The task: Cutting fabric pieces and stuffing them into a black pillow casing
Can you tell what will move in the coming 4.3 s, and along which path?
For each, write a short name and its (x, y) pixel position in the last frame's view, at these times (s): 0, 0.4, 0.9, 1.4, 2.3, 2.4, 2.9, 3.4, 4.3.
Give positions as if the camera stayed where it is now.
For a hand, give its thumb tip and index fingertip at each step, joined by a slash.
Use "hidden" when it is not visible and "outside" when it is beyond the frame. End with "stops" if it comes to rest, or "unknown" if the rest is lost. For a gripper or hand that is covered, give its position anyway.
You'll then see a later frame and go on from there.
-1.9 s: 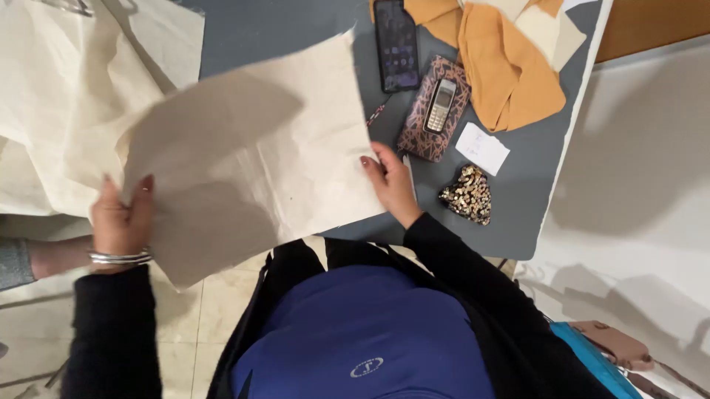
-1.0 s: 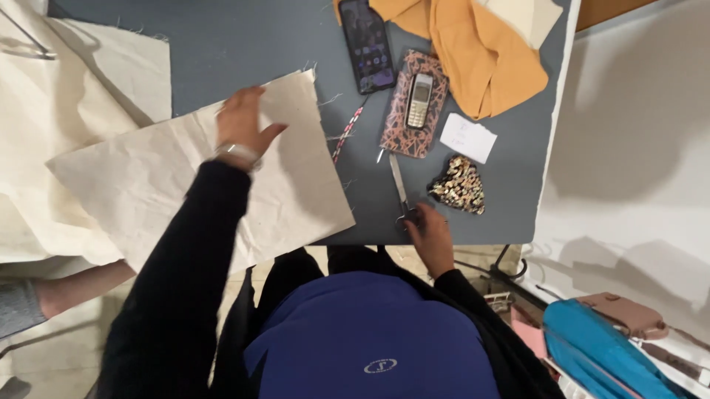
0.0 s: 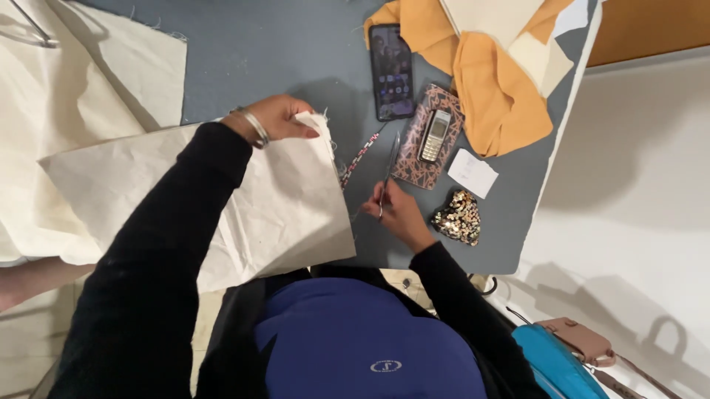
metal scissors: (387, 180) (295, 151) (301, 157) (303, 158) (285, 142) (280, 140) (283, 129) (323, 126) (296, 193)
creased cream fabric piece: (216, 205) (219, 207) (219, 204) (225, 201) (216, 204) (217, 204) (222, 208) (180, 177) (197, 203)
left hand: (316, 136)/(315, 129) (313, 130)/(312, 129) (311, 121)/(312, 114) (309, 114)/(311, 112) (311, 107)/(293, 121) (310, 107)/(296, 121) (316, 122)/(314, 124) (309, 117)/(317, 93) (302, 186)/(287, 166)
right hand: (362, 206)/(376, 197) (318, 213)/(344, 185) (320, 202)/(341, 187) (323, 204)/(347, 197) (322, 190)/(346, 185) (321, 190)/(345, 181) (321, 184)/(339, 171) (331, 165)/(347, 154) (300, 179)/(307, 166)

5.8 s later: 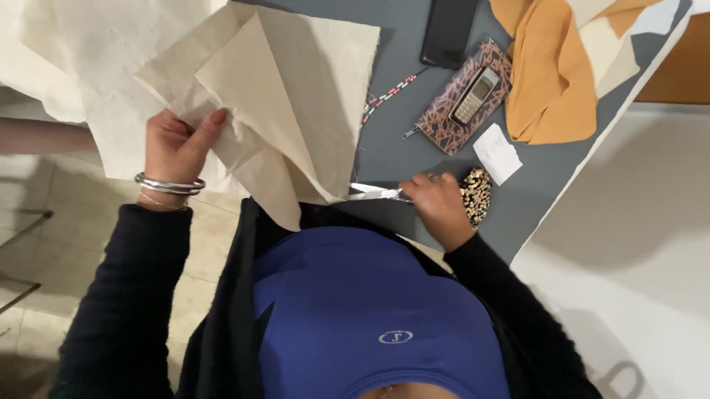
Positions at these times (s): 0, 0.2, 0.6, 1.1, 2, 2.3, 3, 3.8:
metal scissors: (388, 193) (393, 189) (392, 194) (429, 186) (436, 125) (475, 165) (354, 153) (277, 20)
creased cream fabric piece: (211, 94) (210, 93) (214, 100) (207, 96) (218, 38) (291, 23) outside outside
cream fabric piece: (333, 100) (333, 100) (333, 100) (333, 100) (333, 100) (333, 100) (333, 100) (131, 71)
left hand: (227, 107)/(219, 102) (229, 101)/(222, 97) (331, 104)/(316, 78) (117, 143)/(50, 130) outside unknown
right hand: (412, 195)/(405, 192) (407, 198)/(410, 186) (409, 208)/(407, 191) (397, 210)/(413, 203) (395, 136)/(413, 130) (432, 161)/(445, 164) (339, 180)/(346, 160) (272, 51)/(278, 10)

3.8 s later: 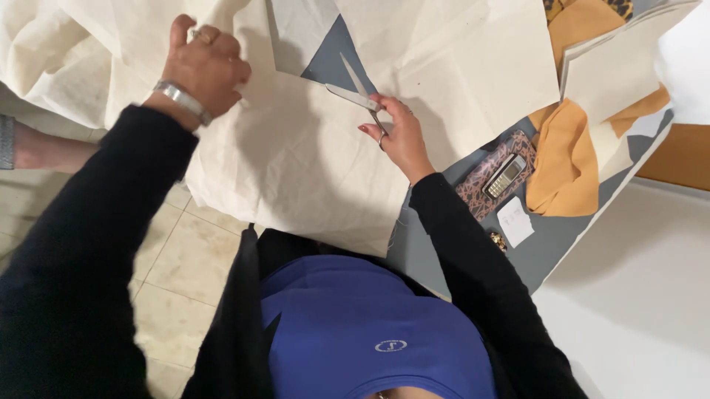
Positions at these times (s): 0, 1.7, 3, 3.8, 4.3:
metal scissors: (369, 104) (551, 165) (433, 268) (425, 263) (423, 261)
cream fabric piece: (294, 161) (410, 171) (392, 189) (375, 198) (375, 198)
right hand: (360, 127)/(372, 96) (519, 165)/(544, 171) (434, 295)/(455, 280) (430, 284)/(449, 269) (428, 284)/(448, 269)

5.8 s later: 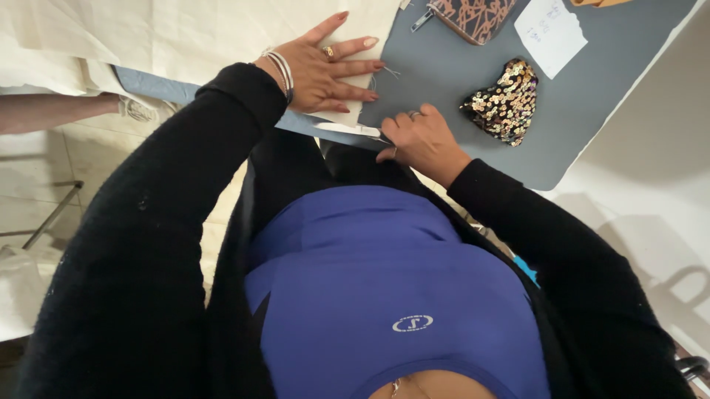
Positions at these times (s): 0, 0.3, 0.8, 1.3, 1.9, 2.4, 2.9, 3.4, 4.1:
metal scissors: (366, 131) (360, 131) (340, 130) (322, 131) (305, 118) (340, 134) (308, 120) (306, 115) (271, 108)
cream fabric piece: (222, 33) (222, 33) (222, 33) (222, 33) (222, 33) (222, 33) (222, 33) (222, 33) (200, 10)
left hand: (350, 111)/(377, 98) (350, 112)/(377, 97) (350, 112)/(376, 97) (339, 95)/(373, 80) (208, 46)/(234, 21) (158, 45)/(235, 36) (187, 54)/(238, 37) (227, 49)/outside (152, 54)/(222, 59)
right hand: (377, 161)/(397, 132) (371, 164)/(390, 132) (351, 161)/(373, 129) (344, 161)/(358, 126) (323, 161)/(338, 120) (349, 172)/(374, 140) (313, 164)/(337, 130) (316, 152)/(334, 123) (285, 154)/(302, 112)

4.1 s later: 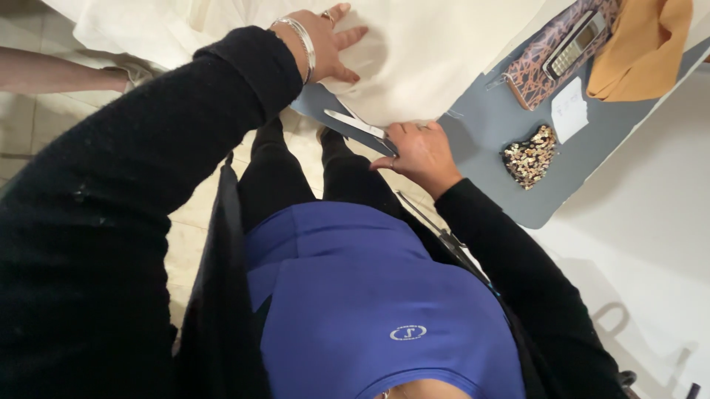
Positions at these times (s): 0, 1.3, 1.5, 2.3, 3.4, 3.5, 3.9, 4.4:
metal scissors: (369, 130) (354, 121) (342, 113) (367, 140) (383, 145) (385, 143) (368, 126) (363, 123)
cream fabric piece: (394, 50) (392, 49) (395, 48) (372, 45) (373, 18) (372, 16) (375, 11) (375, 9)
left hand: (303, 67)/(356, 83) (359, 87)/(374, 55) (334, 58)/(361, 79) (267, 28)/(266, 16) (300, 28)/(285, 63) (300, 23)/(282, 58) (300, 31)/(280, 67) (300, 31)/(282, 67)
right hand: (372, 171)/(396, 138) (355, 155)/(380, 129) (342, 153)/(371, 120) (362, 182)/(397, 161) (375, 188)/(405, 168) (376, 189)/(406, 168) (360, 167)/(395, 147) (356, 168)/(391, 148)

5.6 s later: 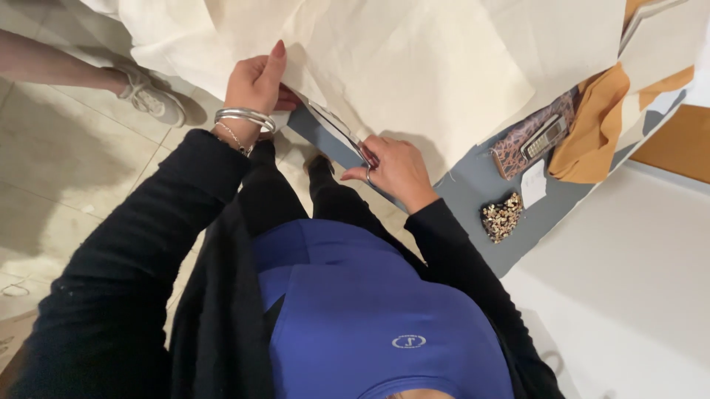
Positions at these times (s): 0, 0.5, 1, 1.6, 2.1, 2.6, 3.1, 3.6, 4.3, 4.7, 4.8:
metal scissors: (351, 141) (375, 119) (443, 147) (456, 163) (460, 202) (468, 206) (476, 203) (483, 205) (456, 190) (480, 168) (489, 161)
cream fabric piece: (405, 72) (405, 68) (409, 82) (459, 88) (396, 89) (401, 82) (429, 60) (472, 122) (380, 99) (436, 65) (462, 66)
left hand: (288, 41)/(282, 82) (280, 53)/(274, 58) (320, 70)/(321, 64) (447, 29)/(421, 32) (331, 89)/(294, 47) (332, 112)/(284, 100) (418, 55)/(387, 53) (380, 186)/(397, 146) (292, 108)/(272, 92) (415, 122)/(405, 102) (387, 102)/(383, 68)
right hand: (341, 179)/(375, 159) (354, 159)/(386, 151) (412, 168)/(428, 168) (442, 179)/(453, 177) (436, 212)/(445, 215) (448, 223)/(457, 221) (458, 219)/(467, 214) (465, 221)/(479, 224) (440, 212)/(449, 200) (467, 180)/(461, 160) (483, 177)/(462, 161)

